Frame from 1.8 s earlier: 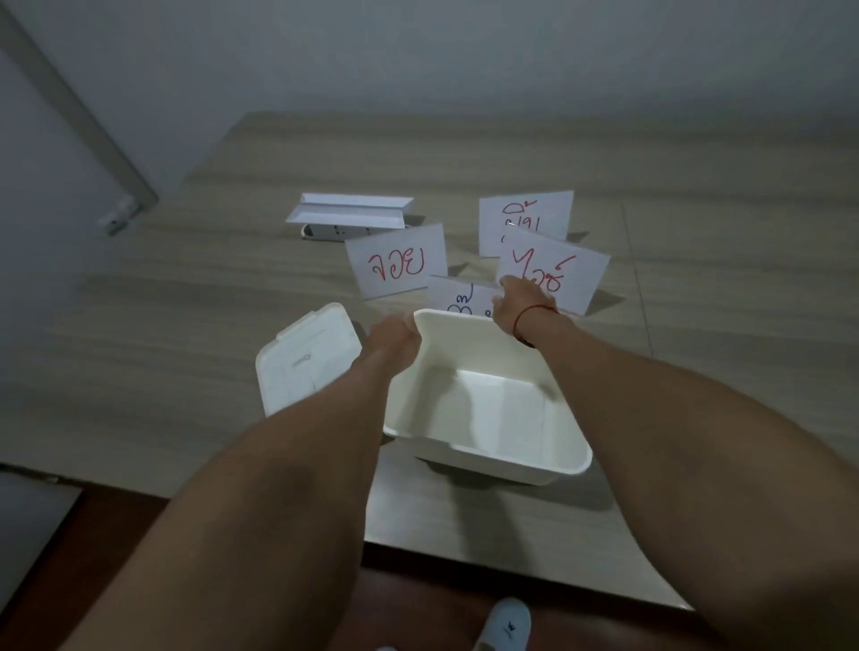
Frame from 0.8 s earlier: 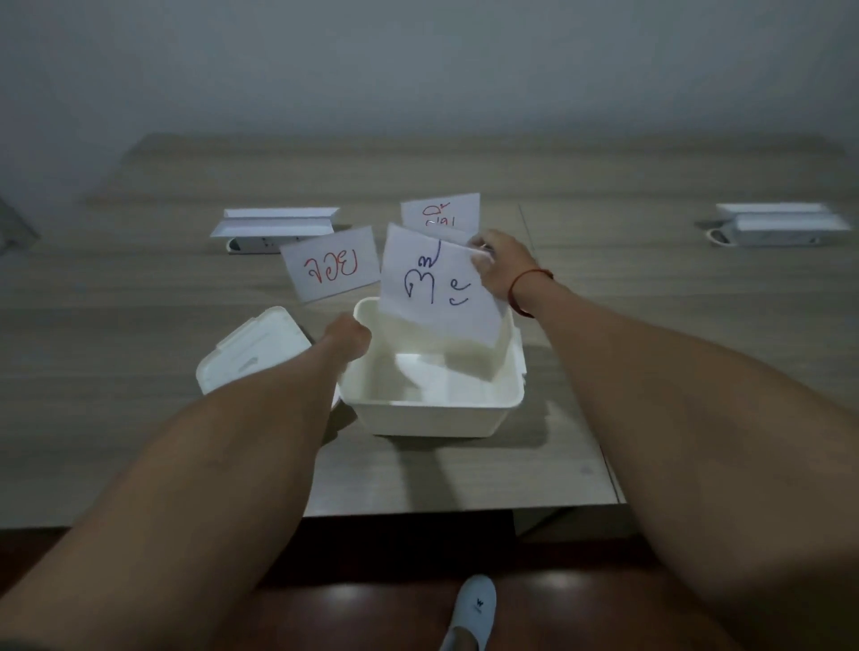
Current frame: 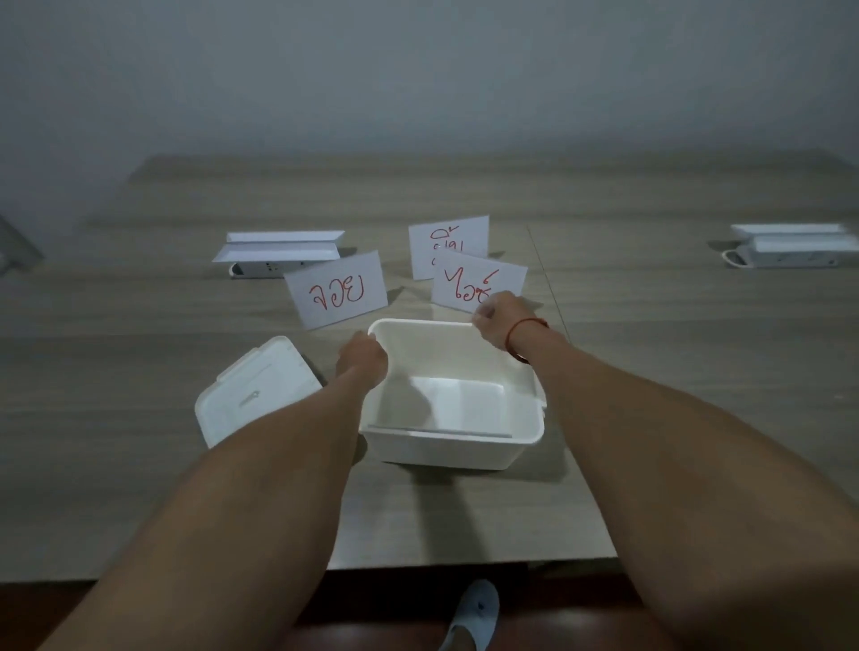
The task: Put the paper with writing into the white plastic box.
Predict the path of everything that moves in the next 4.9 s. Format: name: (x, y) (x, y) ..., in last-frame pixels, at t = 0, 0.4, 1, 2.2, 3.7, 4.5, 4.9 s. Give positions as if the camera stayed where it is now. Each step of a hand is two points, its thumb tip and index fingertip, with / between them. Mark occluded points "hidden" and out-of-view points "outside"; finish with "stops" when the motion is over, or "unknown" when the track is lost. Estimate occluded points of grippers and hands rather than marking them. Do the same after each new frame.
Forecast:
white plastic box: (452, 393) (456, 335) (457, 322) (426, 325) (417, 307) (413, 305) (405, 276)
paper card with red writing ไอซ์: (476, 283) (462, 259) (454, 254) (420, 342) hidden hidden hidden
paper card with red writing จอย: (337, 290) (337, 290) (337, 290) (337, 290) (379, 208) (418, 324) hidden
left hand: (369, 338)/(365, 345) (379, 287)/(376, 305) (379, 277)/(376, 300) (355, 311)/(347, 312) (352, 196)/(358, 194) (377, 284)/(379, 276) (343, 289)/(325, 263)
right hand: (479, 317)/(479, 323) (481, 262)/(487, 254) (484, 258)/(475, 258) (423, 336)/(420, 343) (482, 293)/(498, 274) (490, 308)/(491, 299) (472, 257)/(481, 263)

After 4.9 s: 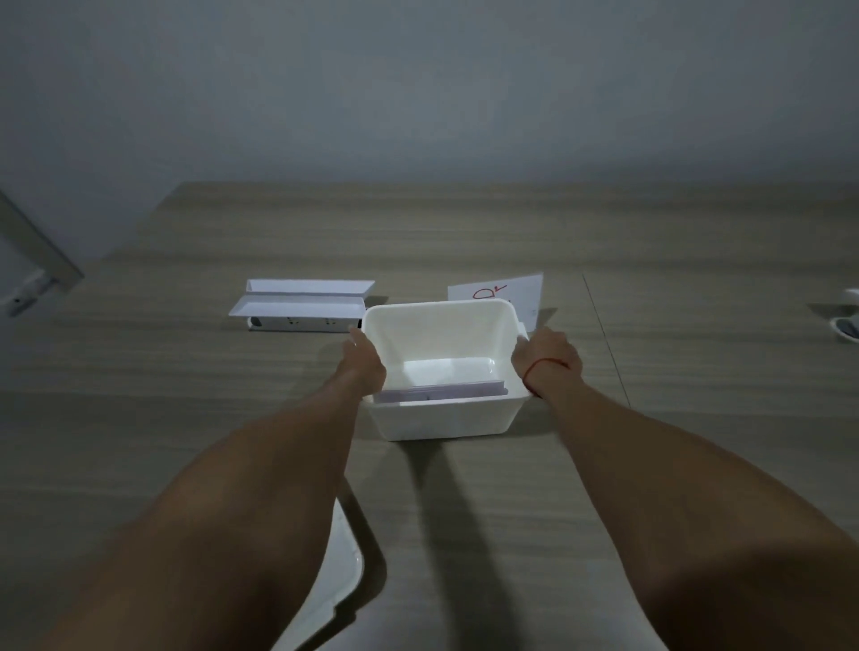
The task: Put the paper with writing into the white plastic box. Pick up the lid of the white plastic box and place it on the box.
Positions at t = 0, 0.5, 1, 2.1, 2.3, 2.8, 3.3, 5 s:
white plastic box: (444, 369) (451, 349) (454, 347) (441, 376) (448, 370) (449, 395) stops
white plastic lid with handle: (327, 577) (327, 577) (327, 577) (327, 577) (327, 577) (327, 577) (282, 531) (316, 342)
paper card with red writing มิ้น: (497, 297) (479, 294) (485, 289) (445, 351) (444, 381) hidden hidden hidden
left hand: (368, 365)/(349, 330) (375, 299)/(369, 315) (376, 299)/(368, 315) (359, 366)/(361, 360) (365, 363)/(370, 359) (324, 335)/(318, 353) (186, 481)/(172, 497) (249, 343)/(244, 358)
right hand: (527, 340)/(537, 344) (515, 281)/(501, 273) (510, 279)/(502, 278) (459, 316)/(448, 321) (451, 378)/(447, 384) (402, 319)/(413, 340) (283, 425)/(307, 418) (386, 316)/(407, 325)

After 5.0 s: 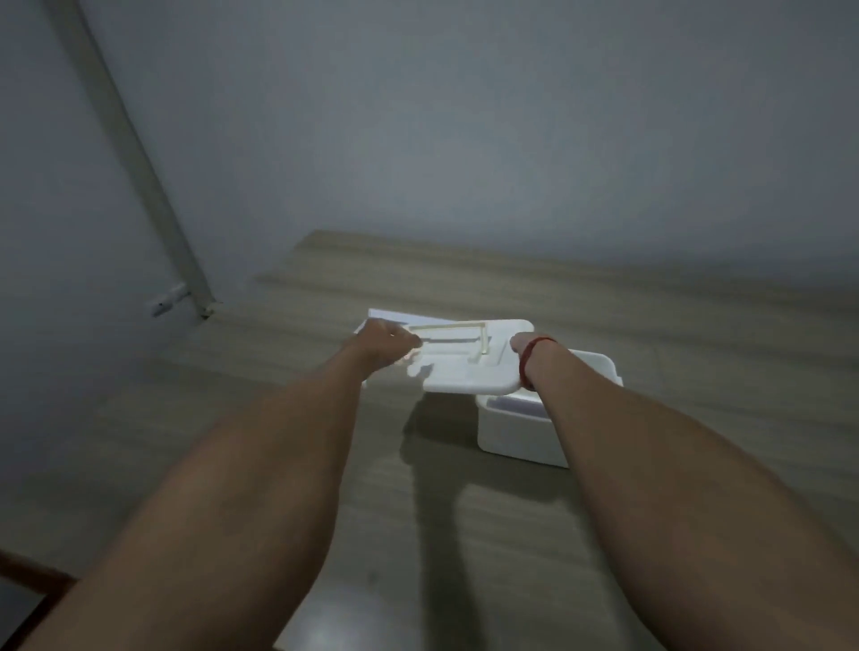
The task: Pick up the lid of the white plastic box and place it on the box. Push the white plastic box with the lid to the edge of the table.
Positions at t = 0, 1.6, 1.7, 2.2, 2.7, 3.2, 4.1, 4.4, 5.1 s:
white plastic box: (537, 416) (537, 416) (537, 416) (537, 416) (557, 418) stops
white plastic lid with handle: (450, 354) (546, 384) stops
left hand: (415, 343)/(411, 353) (486, 369)/(476, 364) (486, 373)/(475, 362) (486, 364)/(475, 372) (490, 363)/(460, 379) (491, 364)/(466, 375) (487, 359)/(480, 364) (487, 360)/(477, 358) (517, 374)/(475, 361)
right hand: (509, 342)/(517, 353) (616, 374)/(632, 390) (611, 371)/(624, 384) (609, 378)/(623, 393) (608, 373)/(620, 399) (607, 375)/(631, 400) (610, 378)/(615, 389) (619, 379)/(622, 385) (593, 389)/(631, 390)

